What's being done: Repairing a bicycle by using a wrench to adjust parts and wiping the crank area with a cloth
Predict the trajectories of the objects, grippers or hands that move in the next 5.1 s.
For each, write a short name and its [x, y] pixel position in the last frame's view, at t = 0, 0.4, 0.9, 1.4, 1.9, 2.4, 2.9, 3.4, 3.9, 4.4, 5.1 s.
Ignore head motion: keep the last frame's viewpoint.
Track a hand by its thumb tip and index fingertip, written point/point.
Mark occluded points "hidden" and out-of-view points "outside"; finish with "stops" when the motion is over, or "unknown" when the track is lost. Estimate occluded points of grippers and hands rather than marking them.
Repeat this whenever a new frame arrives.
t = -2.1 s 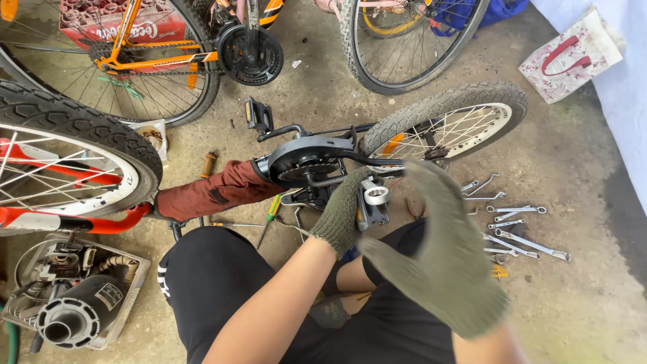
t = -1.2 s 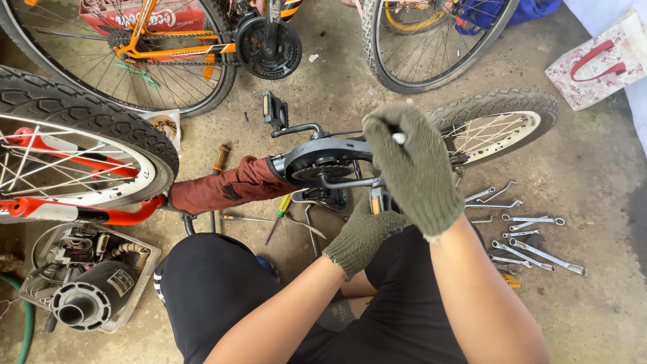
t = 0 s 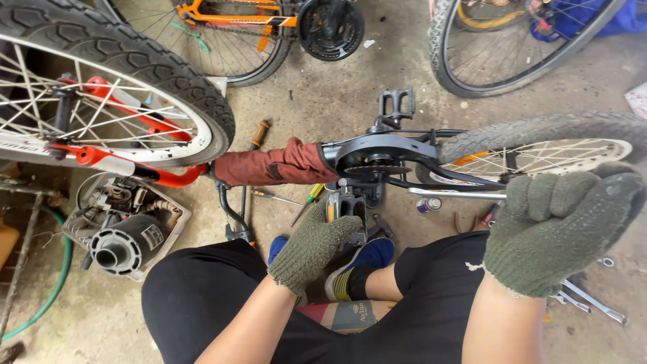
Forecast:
large silver combination wrench: [475, 193] [429, 184] [375, 164] [402, 185] [436, 150] [463, 165] [411, 173] [312, 187] [350, 186] [513, 184] [425, 195]
bicycle pedal with crank arm: [347, 214] [355, 221] [390, 219] [431, 216] [417, 213] [426, 216] [429, 216] [431, 215] [433, 215] [348, 207] [316, 198]
left hand: [353, 227]/[354, 208] [356, 225]/[351, 192] [419, 228]/[420, 219] [440, 208]/[430, 206] [452, 211]/[428, 207] [456, 216]/[445, 220] [440, 224]/[432, 205] [427, 220]/[423, 203] [420, 229]/[417, 218] [346, 214]/[347, 194] [326, 191]/[307, 190]
right hand: [607, 184]/[605, 189] [552, 177]/[542, 171] [351, 154]/[362, 133] [323, 193]/[311, 169] [407, 127]/[412, 121] [424, 140]/[421, 151] [372, 152]/[381, 169] [298, 194]/[300, 185] [249, 217]/[250, 209] outside [393, 213]/[393, 216]

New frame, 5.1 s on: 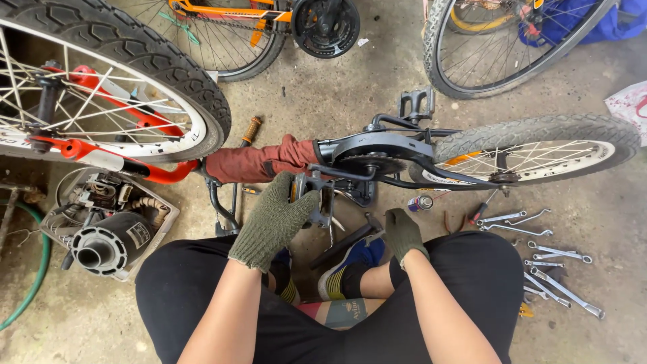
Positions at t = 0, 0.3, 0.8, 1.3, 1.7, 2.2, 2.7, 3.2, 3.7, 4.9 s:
large silver combination wrench: [423, 197] [405, 198] [388, 199] [400, 206] stops
red cloth with dark trim: [261, 162] [261, 162] [261, 162] [261, 162] [261, 162] [261, 162] [261, 162] [257, 169] [324, 136] [407, 141]
bicycle pedal with crank arm: [313, 200] [313, 207] [303, 211] [303, 207] [328, 213] [344, 221] [336, 224] [312, 222] [334, 225] [334, 225]
left hand: [324, 194]/[303, 192] [321, 200]/[296, 203] [310, 205]/[285, 207] [312, 201]/[292, 205] [331, 205]/[326, 203] [345, 215]/[341, 207] [308, 168]/[300, 164] [297, 163]/[299, 149] [280, 136]/[267, 120] [394, 150]/[388, 125]
right hand: [387, 215]/[387, 217] [386, 221]/[393, 227] [389, 211]/[391, 220] [377, 214]/[383, 213] [370, 216]/[377, 207] [389, 177]/[382, 194] [372, 182]/[373, 181] [366, 177]/[359, 185] [365, 178]/[366, 186] [407, 153]/[422, 116]

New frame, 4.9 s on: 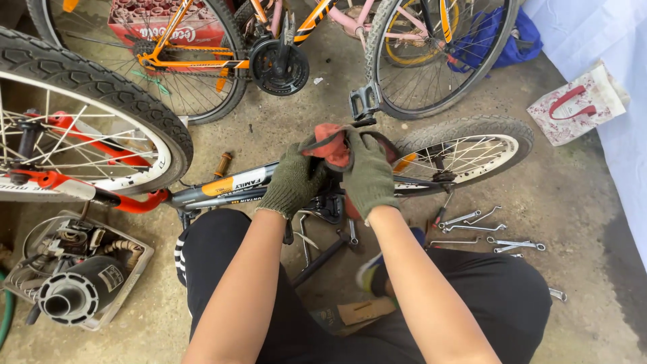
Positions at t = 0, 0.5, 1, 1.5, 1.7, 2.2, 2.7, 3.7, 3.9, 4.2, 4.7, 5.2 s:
red cloth with dark trim: [334, 150] [415, 196] [487, 147] [388, 147] [384, 162] [413, 187] [441, 143] [483, 122] [496, 145] [498, 141] [484, 128] [426, 104]
bicycle pedal with crank arm: [287, 232] [287, 232] [287, 232] [287, 232] [287, 232] [287, 232] [287, 232] [287, 232] [284, 238] [294, 251] [403, 211] [397, 211]
left hand: [329, 161]/[323, 141] [329, 169]/[311, 138] [351, 170]/[346, 143] [355, 165]/[357, 148] [355, 163]/[356, 150] [360, 161]/[361, 150] [345, 131]/[346, 129] [314, 137]/[315, 132] [308, 202]/[297, 203] [328, 240]/[321, 243] [408, 223]/[415, 220] [398, 187]/[401, 167]
right hand: [346, 164]/[352, 132] [420, 179]/[429, 158] [492, 157]/[511, 128] [386, 190]/[392, 158] [376, 200]/[379, 173] [397, 205]/[406, 197] [442, 161]/[464, 151] [496, 145]/[511, 140] [511, 146]/[521, 149] [506, 150]/[517, 152] [487, 148]/[512, 138] [425, 150]/[442, 123]

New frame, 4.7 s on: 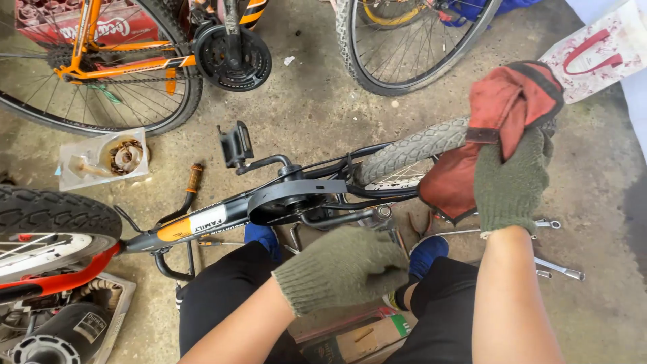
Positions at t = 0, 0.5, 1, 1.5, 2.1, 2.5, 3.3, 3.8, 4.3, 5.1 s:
red cloth with dark trim: [490, 131] [410, 132] [327, 182] [307, 184] [307, 246] [276, 225] [277, 218] [283, 214] [303, 214] [307, 210]
bicycle rear wheel with white rim and dusty tire: [445, 157] [456, 148] [456, 148] [456, 148] [456, 148] [455, 149] [467, 150] [458, 154] stops
left hand: [394, 280]/[403, 271] [378, 230]/[379, 203] [267, 161]/[257, 147] [273, 161]/[278, 151] [262, 218]/[271, 197] [222, 169]/[238, 160] [246, 177]/[256, 166] [270, 180]/[273, 161] [308, 186]/[311, 167] [307, 174]/[304, 157]
right hand: [493, 141]/[527, 127] [413, 163]/[432, 128] [292, 208]/[287, 177] [312, 192]/[304, 172] [345, 202]/[330, 183] [380, 172]/[377, 150] [535, 182]/[542, 188] [482, 131]/[500, 129] [486, 119]/[509, 99] [556, 121]/[524, 134]

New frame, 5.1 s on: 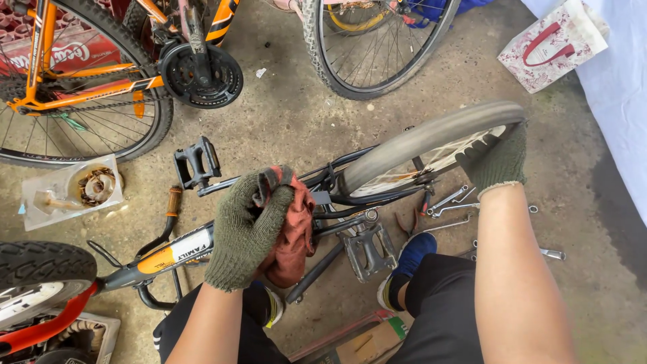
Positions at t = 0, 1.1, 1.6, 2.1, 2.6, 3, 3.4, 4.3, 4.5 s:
red cloth with dark trim: [291, 227] [290, 232] [288, 235] [286, 236] [289, 229] [290, 231] [295, 247] [263, 295] [253, 291]
left hand: [289, 192]/[284, 174] [289, 198]/[282, 180] [283, 204]/[284, 186] [282, 201]/[283, 180] [281, 211]/[281, 191] [281, 205]/[280, 185] [294, 219]/[289, 195] [220, 286]/[218, 269] [199, 266]/[202, 248]
right hand: [521, 117]/[493, 131] [514, 120]/[485, 123] [511, 123]/[534, 105] [394, 183]/[364, 169] [457, 175]/[439, 167] [457, 238]/[456, 238] [466, 260]/[442, 227] [304, 307]/[299, 264] [302, 278]/[296, 250]

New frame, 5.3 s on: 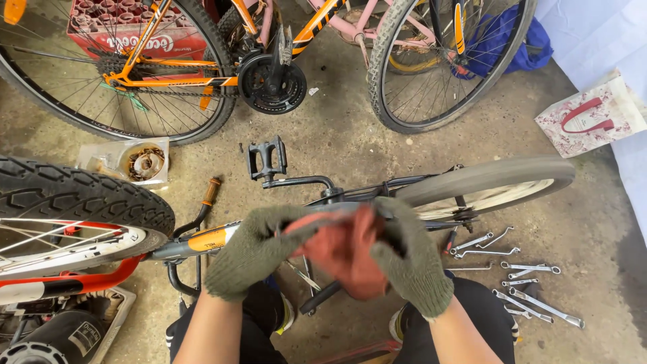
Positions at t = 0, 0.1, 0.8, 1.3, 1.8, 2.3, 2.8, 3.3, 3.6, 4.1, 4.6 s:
red cloth with dark trim: [344, 248] [330, 288] [337, 217] [344, 236] [352, 242] [354, 236] [357, 235] [359, 232] [355, 226] [353, 224] [350, 214]
left hand: [312, 238]/[324, 227] [312, 262]/[326, 257] [293, 180]/[293, 167] [316, 191]/[303, 164] [327, 215]/[336, 188] [333, 215]/[343, 186] [339, 212]/[343, 188] [331, 216]/[335, 184] [334, 222]/[336, 185] [343, 227]/[337, 191] [340, 248]/[334, 215]
right hand: [368, 250]/[376, 210] [358, 295]/[341, 234] [372, 199]/[395, 176] [340, 221]/[349, 193] [355, 207]/[358, 194] [356, 211]/[361, 191] [374, 213]/[375, 190] [370, 213]/[372, 187] [369, 219]/[367, 187] [363, 222]/[359, 189] [357, 232]/[352, 204]

